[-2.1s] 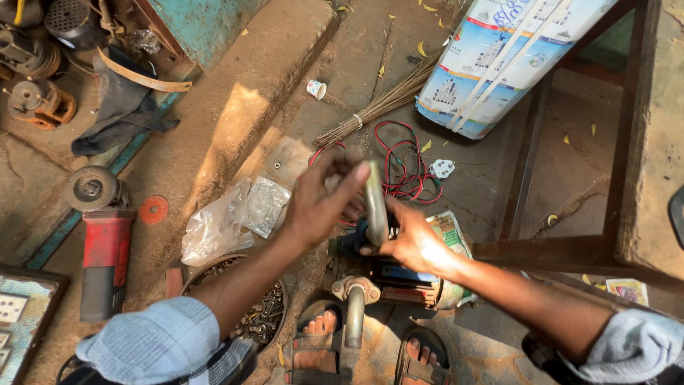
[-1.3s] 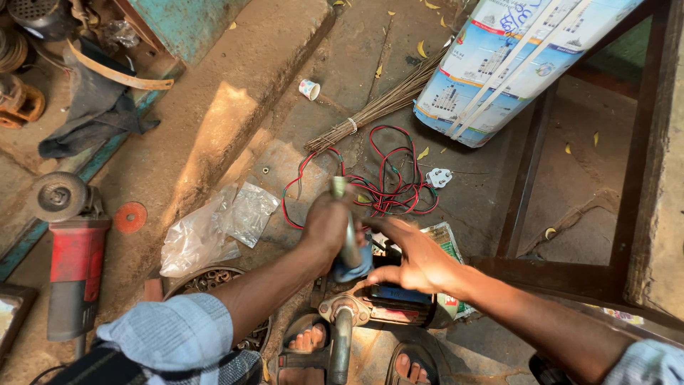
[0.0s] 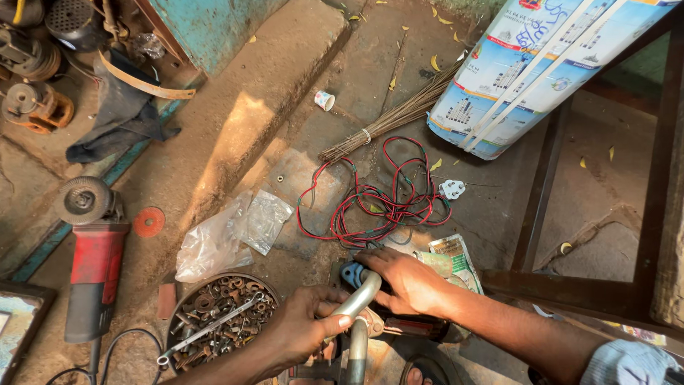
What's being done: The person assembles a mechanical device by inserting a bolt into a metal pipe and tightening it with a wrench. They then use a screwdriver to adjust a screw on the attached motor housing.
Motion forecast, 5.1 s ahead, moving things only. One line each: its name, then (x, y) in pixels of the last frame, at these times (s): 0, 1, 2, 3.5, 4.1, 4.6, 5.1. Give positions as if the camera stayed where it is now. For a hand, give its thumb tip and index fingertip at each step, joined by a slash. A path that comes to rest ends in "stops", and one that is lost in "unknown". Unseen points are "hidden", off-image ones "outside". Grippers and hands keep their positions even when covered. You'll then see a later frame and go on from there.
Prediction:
small clear plastic pouch: (264, 221) (264, 221) (266, 222) (297, 218) (244, 218) (263, 221) (263, 221)
short steel bolt: hidden hidden hidden hidden (331, 229) (386, 245) (441, 261)
short steel bolt: hidden hidden hidden hidden (338, 220) (391, 243) (445, 267)
left hand: (347, 324)/(350, 304) (305, 286)/(302, 272) (259, 225)/(250, 216) (262, 239)/(277, 234) (246, 234)/(235, 245) (274, 184)/(277, 171) (302, 198)/(305, 192)
right hand: (373, 294)/(359, 255) (369, 306)/(354, 260) (372, 247)/(373, 222) (309, 234)/(300, 225) (336, 219)/(327, 213) (445, 255)/(431, 251) (441, 245)/(433, 248)

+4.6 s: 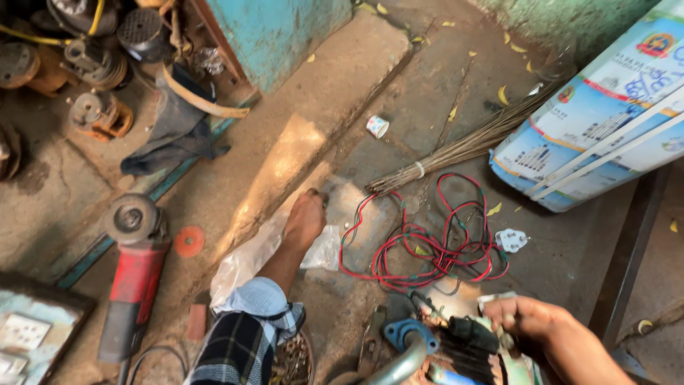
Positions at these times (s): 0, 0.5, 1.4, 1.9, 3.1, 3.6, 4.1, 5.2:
short steel bolt: (444, 302) (506, 330) (395, 311) (384, 318) hidden (391, 324) stops
short steel bolt: (452, 303) (513, 340) hidden hidden hidden hidden hidden hidden
left hand: (323, 210)/(327, 197) (350, 228)/(353, 221) (380, 334)/(382, 322) (384, 332)/(384, 330) (365, 311)/(374, 304) (374, 324)/(376, 309) (375, 325)/(383, 312) (378, 326)/(384, 313)
right hand: (512, 324)/(494, 314) (511, 314)/(498, 313) (404, 307)/(402, 305) (390, 324)/(390, 313) (394, 326)/(389, 317) (388, 311)/(385, 301) (391, 329)/(394, 316) (392, 321)/(400, 308)

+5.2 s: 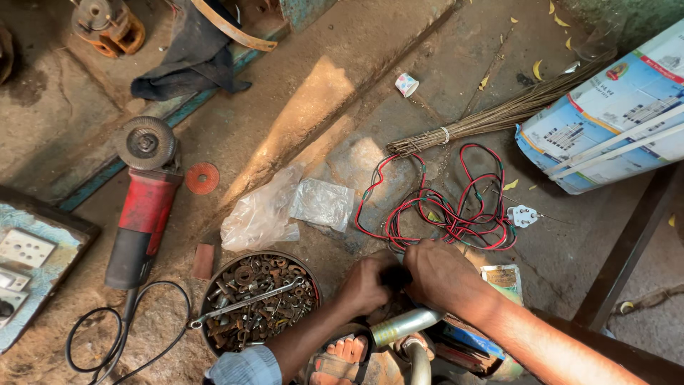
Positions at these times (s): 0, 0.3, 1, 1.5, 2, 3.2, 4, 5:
bent metal pipe with blue flange: (410, 323) (410, 323) (410, 323) (410, 323) (429, 312) (434, 309) (441, 310) (464, 344)
short steel bolt: hidden hidden hidden hidden (493, 313) hidden (459, 309) (484, 294)
left hand: (393, 285)/(401, 273) (395, 289)/(402, 273) (399, 292)/(403, 276) (347, 264)/(355, 248) (445, 320)/(422, 310) (428, 331)/(418, 321) (430, 331)/(418, 317) (465, 281)/(465, 256)
right hand: (412, 280)/(420, 269) (413, 284)/(420, 270) (411, 288)/(418, 274) (478, 258)/(464, 245) (503, 323)/(473, 299) (460, 323)/(455, 291) (470, 316)/(466, 316) (485, 300)/(493, 289)

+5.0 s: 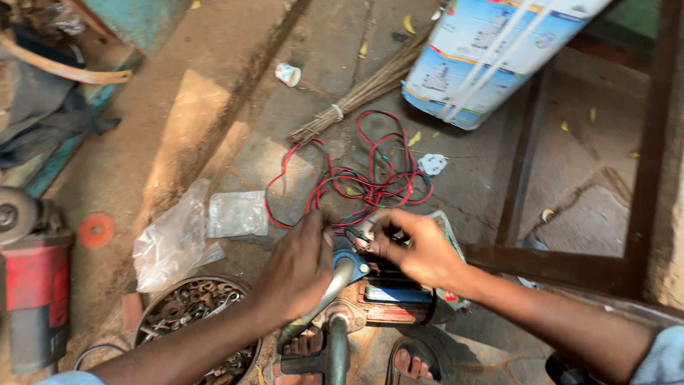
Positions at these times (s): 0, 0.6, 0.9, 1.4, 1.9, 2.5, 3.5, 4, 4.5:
short steel bolt: (369, 244) (395, 236) hidden hidden hidden hidden hidden hidden hidden
left hand: (336, 238)/(334, 216) (390, 244)/(379, 217) (367, 254)/(356, 242) (368, 254)/(360, 240) (374, 258)/(357, 242) (370, 250)/(359, 235) (388, 259)/(385, 258) (383, 259)/(382, 256) (383, 263)/(382, 257)
right hand: (369, 248)/(377, 237) (401, 244)/(397, 233) (395, 258)/(384, 249) (394, 258)/(384, 253) (383, 258)/(378, 243) (385, 258)/(381, 246) (395, 238)/(395, 248) (389, 239)/(387, 245) (391, 242)/(392, 246)

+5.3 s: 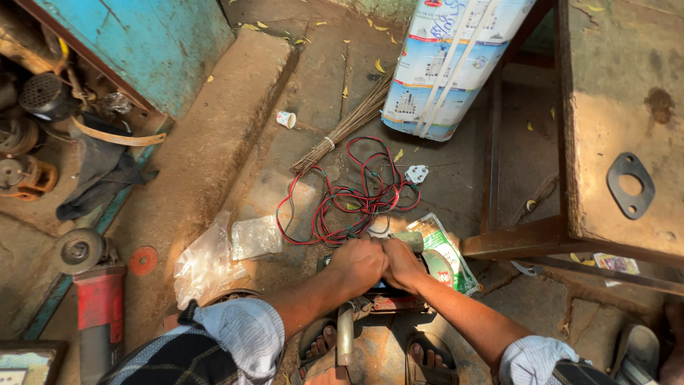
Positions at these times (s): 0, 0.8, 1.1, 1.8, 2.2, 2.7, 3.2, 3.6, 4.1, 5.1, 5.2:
left hand: (380, 265)/(373, 264) (369, 268)/(365, 263) (375, 267)/(369, 266) (371, 274)/(370, 271) (378, 274)/(377, 270) (377, 268)/(377, 259) (376, 275)/(380, 269) (373, 261)/(374, 256) (376, 259)/(376, 257) (383, 265)/(376, 265) (370, 258)/(357, 250)
right hand: (378, 258)/(379, 266) (379, 247)/(377, 264) (378, 250)/(376, 264) (370, 264)/(365, 233) (361, 256)/(357, 231) (364, 246)/(359, 230) (371, 263)/(365, 244) (372, 255)/(366, 236) (384, 260)/(372, 237) (379, 264)/(373, 242) (375, 261)/(366, 246)

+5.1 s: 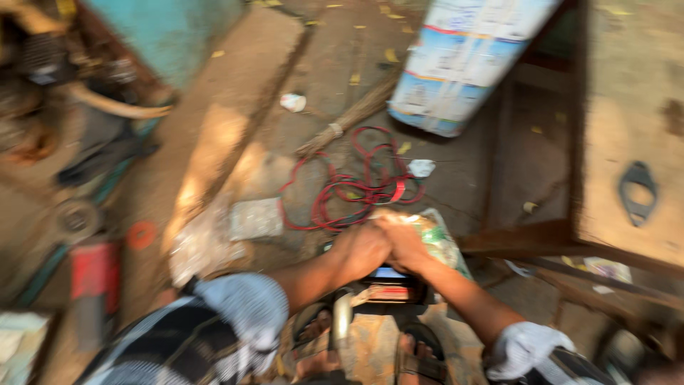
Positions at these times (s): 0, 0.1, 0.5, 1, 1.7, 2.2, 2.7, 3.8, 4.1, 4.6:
silver ring wrench: hidden hidden (220, 303) (277, 283) (471, 214) (410, 210) (397, 216) (382, 199) (404, 253) (395, 200)
left hand: (381, 250)/(374, 249) (369, 241)/(356, 233) (203, 284)/(196, 297) (198, 311)/(193, 306) (407, 241)/(412, 240) (385, 264)/(357, 250) (385, 270)/(354, 248) (371, 264)/(357, 246) (364, 259)/(370, 239) (352, 261)/(364, 243)
right hand: (377, 249)/(372, 226) (373, 246)/(366, 230) (359, 254)/(356, 228) (365, 233)/(355, 215) (459, 179)/(459, 177) (390, 224)/(405, 216) (387, 226)/(396, 217) (373, 223)/(381, 210) (385, 250)/(391, 253) (381, 227)/(389, 215)

